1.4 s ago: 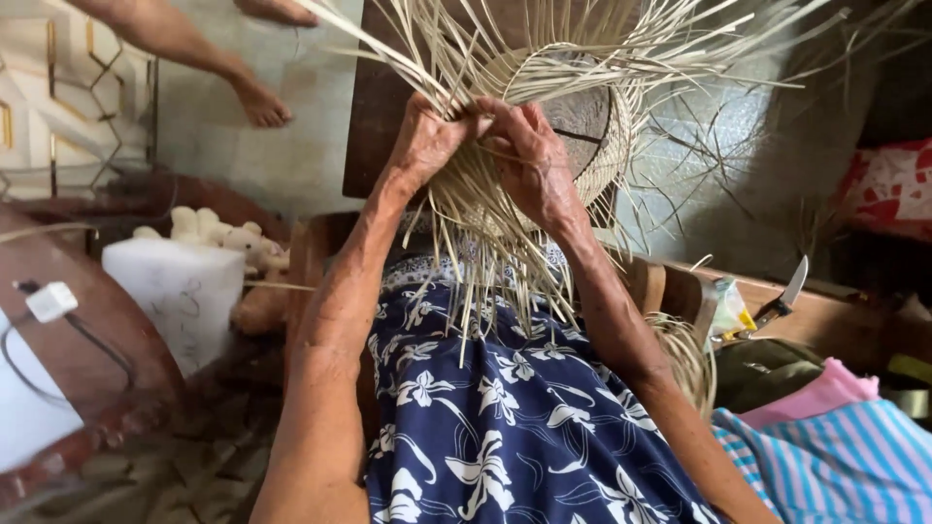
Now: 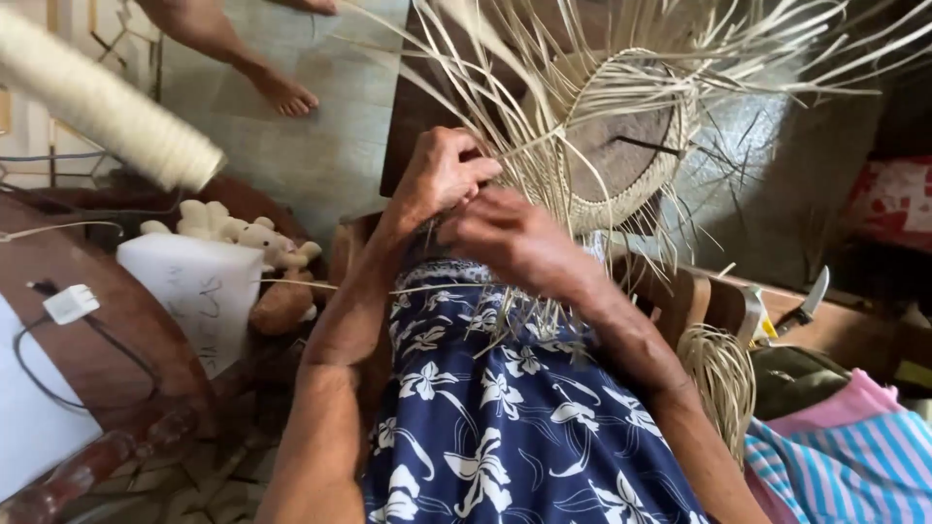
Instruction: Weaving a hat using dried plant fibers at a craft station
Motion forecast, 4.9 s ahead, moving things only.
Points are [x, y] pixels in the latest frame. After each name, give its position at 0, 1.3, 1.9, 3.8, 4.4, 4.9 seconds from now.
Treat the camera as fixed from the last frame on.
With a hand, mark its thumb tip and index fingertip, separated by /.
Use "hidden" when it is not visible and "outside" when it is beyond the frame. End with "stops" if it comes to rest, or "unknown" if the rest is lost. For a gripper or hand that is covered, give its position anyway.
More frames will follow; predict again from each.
partly woven straw hat on a round form: [600, 143] [621, 162] [605, 160] [620, 159] [622, 149] [614, 153]
left hand: [505, 166]/[491, 167] [538, 206]/[542, 205] [525, 210]/[526, 205] [537, 201]/[542, 199] [530, 195]/[535, 193] [543, 191]/[550, 204]
right hand: [470, 228]/[466, 218] [559, 196]/[563, 190] [524, 193]/[524, 190] [541, 210]/[538, 193] [532, 203]/[545, 197] [543, 208]/[548, 193]

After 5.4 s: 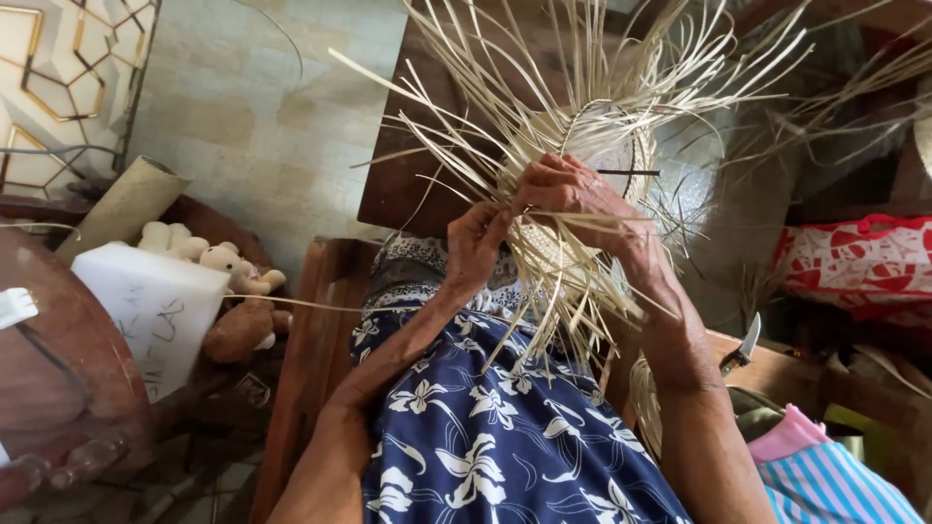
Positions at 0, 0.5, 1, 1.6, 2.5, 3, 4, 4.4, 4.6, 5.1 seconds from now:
left hand: [508, 210]/[512, 226] [512, 209]/[513, 227] [512, 209]/[513, 229] [517, 225]/[511, 214] [521, 215]/[515, 233] [516, 227]/[510, 223] [520, 216]/[523, 216] [530, 210]/[525, 221] [526, 206]/[511, 237] [528, 213]/[524, 212]
right hand: [517, 225]/[522, 211] [518, 226]/[528, 210] [517, 227]/[528, 213] [503, 204]/[517, 205] [518, 212]/[527, 208] [525, 217]/[528, 207] [528, 193]/[538, 201] [527, 208]/[534, 203] [529, 220]/[535, 215] [539, 210]/[541, 204]

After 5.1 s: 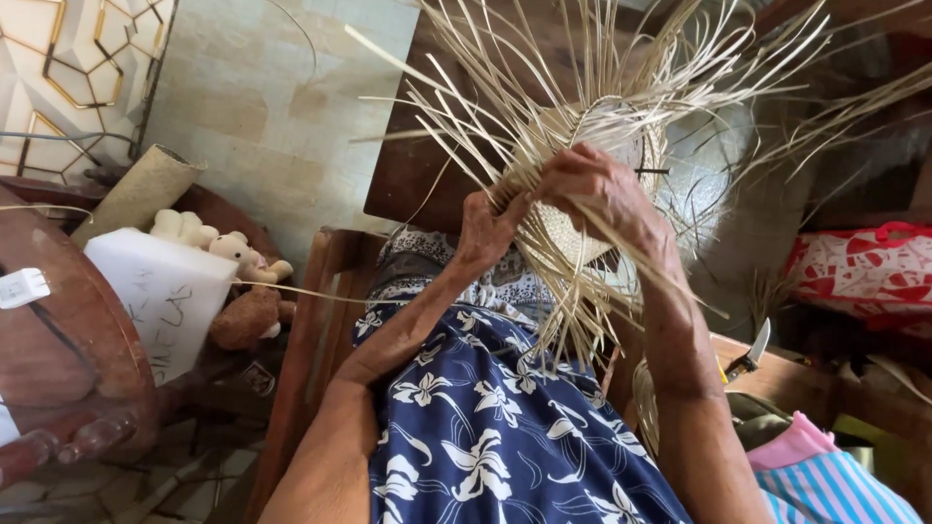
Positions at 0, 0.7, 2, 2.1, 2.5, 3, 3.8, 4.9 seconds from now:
left hand: [532, 205]/[528, 204] [532, 197]/[532, 205] [537, 192]/[543, 204] [522, 199]/[539, 208] [543, 183]/[539, 185] [548, 184]/[549, 191] [548, 173]/[550, 179] [550, 168]/[534, 191]
right hand: [543, 202]/[545, 196] [536, 192]/[538, 183] [545, 167]/[546, 164] [548, 170]/[546, 161] [548, 181]/[545, 175] [570, 179]/[572, 164] [559, 148]/[562, 155] [556, 152]/[567, 147]

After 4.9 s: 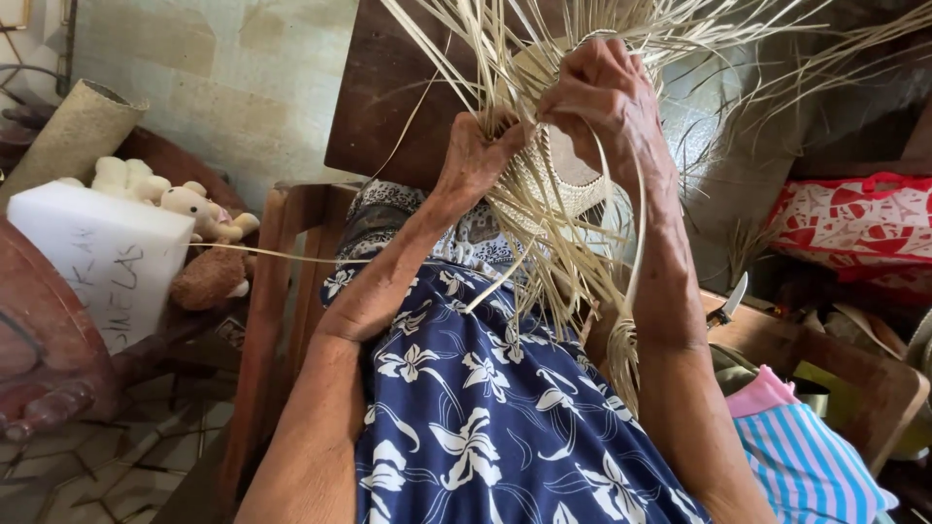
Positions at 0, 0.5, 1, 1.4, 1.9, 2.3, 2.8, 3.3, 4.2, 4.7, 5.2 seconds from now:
left hand: [527, 122]/[509, 150] [531, 123]/[517, 147] [518, 125]/[506, 115] [531, 122]/[528, 141] [535, 119]/[532, 133] [505, 103]/[515, 100] [539, 116]/[533, 115] [536, 114]/[526, 126] [517, 119]/[524, 99] [490, 186]/[471, 178] [481, 181]/[483, 179]
right hand: [534, 104]/[546, 99] [533, 114]/[544, 114] [551, 128]/[552, 133] [550, 91]/[557, 96] [564, 96]/[561, 106] [578, 179]/[573, 204] [567, 121]/[564, 134] [561, 49]/[550, 66] [469, 206]/[467, 218] [443, 270]/[438, 264] [571, 146]/[554, 121]

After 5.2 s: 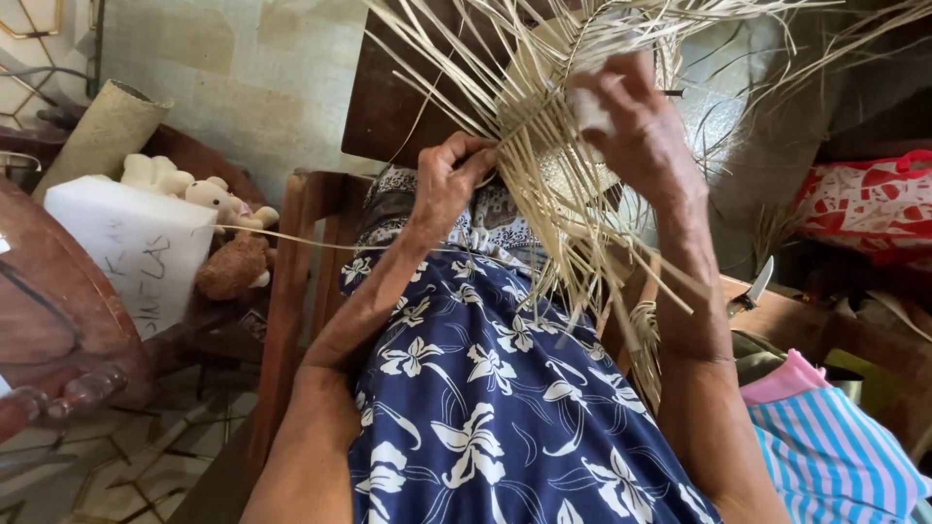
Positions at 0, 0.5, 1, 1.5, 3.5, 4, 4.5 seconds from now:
left hand: [494, 158]/[497, 157] [493, 155]/[499, 160] [497, 169]/[496, 152] [493, 156]/[486, 151] [506, 141]/[509, 152] [503, 137]/[509, 141] [509, 129]/[516, 127]
right hand: [585, 117]/[568, 91] [562, 113]/[584, 83] [492, 136]/[499, 130] [482, 148]/[481, 152] [575, 139]/[579, 104] [529, 125]/[526, 109] [531, 92]/[536, 110]

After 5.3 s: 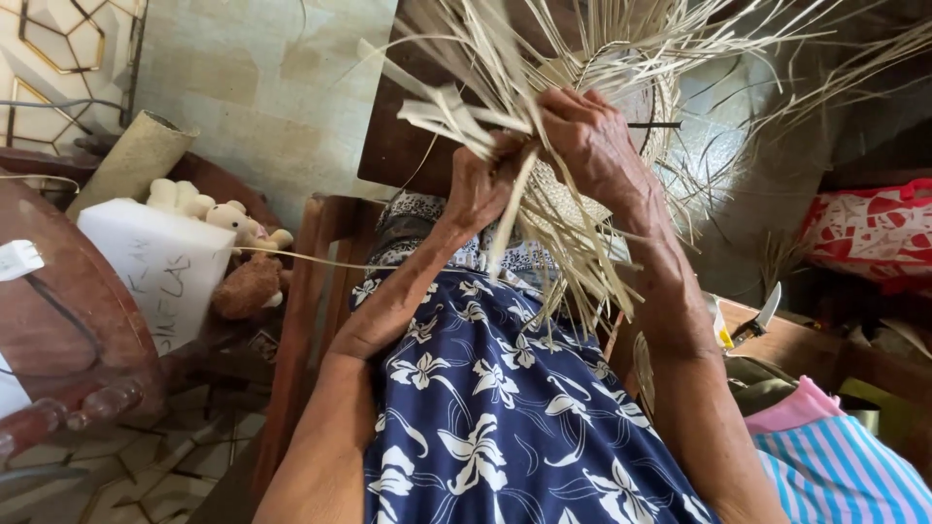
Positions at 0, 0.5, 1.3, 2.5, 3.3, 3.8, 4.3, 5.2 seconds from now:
left hand: [526, 151]/[525, 143] [536, 150]/[516, 183] [521, 164]/[527, 143] [544, 141]/[549, 139] [518, 139]/[531, 131] [540, 127]/[536, 144] [521, 122]/[556, 125] [531, 141]/[544, 122]
right hand: [544, 116]/[539, 128] [549, 132]/[540, 121] [540, 135]/[546, 129] [578, 112]/[553, 110] [559, 112]/[566, 117] [557, 97]/[565, 97] [562, 115]/[561, 109] [566, 111]/[577, 113]

